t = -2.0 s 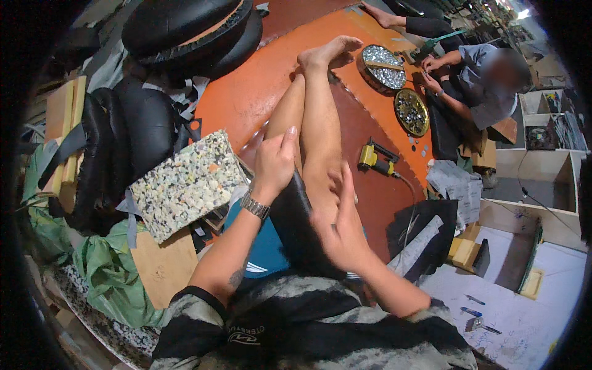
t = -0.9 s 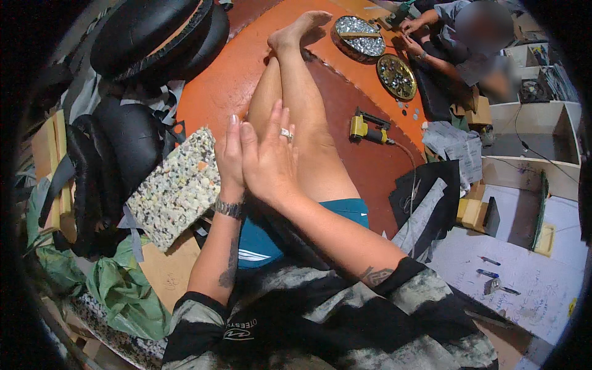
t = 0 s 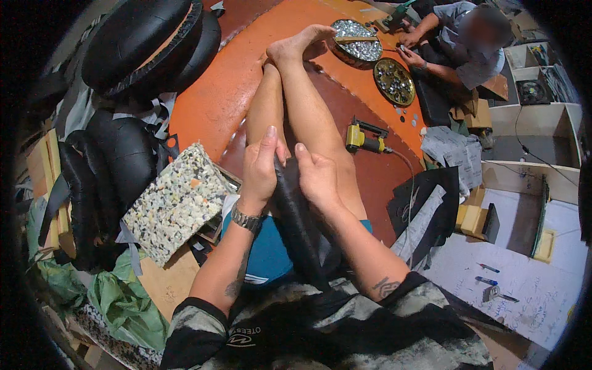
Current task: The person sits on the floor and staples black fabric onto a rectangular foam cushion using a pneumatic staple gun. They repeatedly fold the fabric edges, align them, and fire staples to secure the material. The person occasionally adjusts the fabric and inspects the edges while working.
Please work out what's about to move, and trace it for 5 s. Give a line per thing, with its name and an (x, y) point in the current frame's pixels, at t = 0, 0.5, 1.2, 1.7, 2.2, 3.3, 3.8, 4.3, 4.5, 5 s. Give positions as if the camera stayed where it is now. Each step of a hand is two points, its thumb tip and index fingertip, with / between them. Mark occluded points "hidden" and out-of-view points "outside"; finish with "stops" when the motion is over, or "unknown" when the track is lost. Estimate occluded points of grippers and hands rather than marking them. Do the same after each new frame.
black fabric-covered rectangular cushion: (301, 225) (297, 227) (300, 237) (267, 245) (252, 260) (249, 263) (258, 240) (273, 191) (301, 187) (301, 226)
left hand: (265, 128)/(276, 160) (288, 137)/(285, 160) (267, 156)/(270, 188) (210, 184)/(224, 213) (217, 242)/(207, 232) (241, 287)/(232, 267) (231, 242)/(226, 229) (271, 219)/(265, 225) (268, 220)/(252, 187) (270, 232)/(270, 213)
right hand: (296, 143)/(294, 169) (281, 157)/(275, 177) (296, 184)/(294, 198) (239, 210)/(237, 210) (224, 232)/(227, 234) (211, 222)/(224, 224) (218, 195)/(231, 190) (271, 262)/(279, 199) (313, 247)/(321, 194) (312, 241)/(311, 191)

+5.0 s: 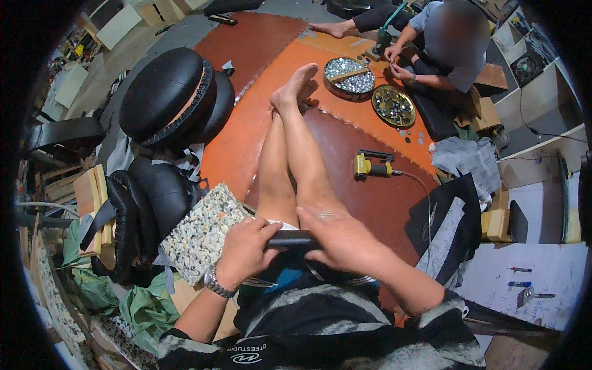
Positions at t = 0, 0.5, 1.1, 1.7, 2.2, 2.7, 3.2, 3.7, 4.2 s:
black fabric-covered rectangular cushion: (301, 240) (309, 234) (316, 237) (315, 220) (317, 218) (302, 216) (294, 219) (291, 220) (289, 219)
left hand: (277, 248)/(275, 231) (275, 244)/(274, 227) (284, 252)/(283, 231) (326, 254)/(301, 242) (319, 224)/(303, 190) (294, 214)/(285, 182) (283, 210)/(272, 183) stops
right hand: (310, 253)/(303, 209) (302, 240)/(301, 230) (346, 240)/(343, 225) (324, 211)/(306, 205) (322, 209)/(309, 196) (304, 194)/(310, 185) (292, 186)/(295, 186) (279, 188)/(279, 189) (281, 182)/(280, 185)

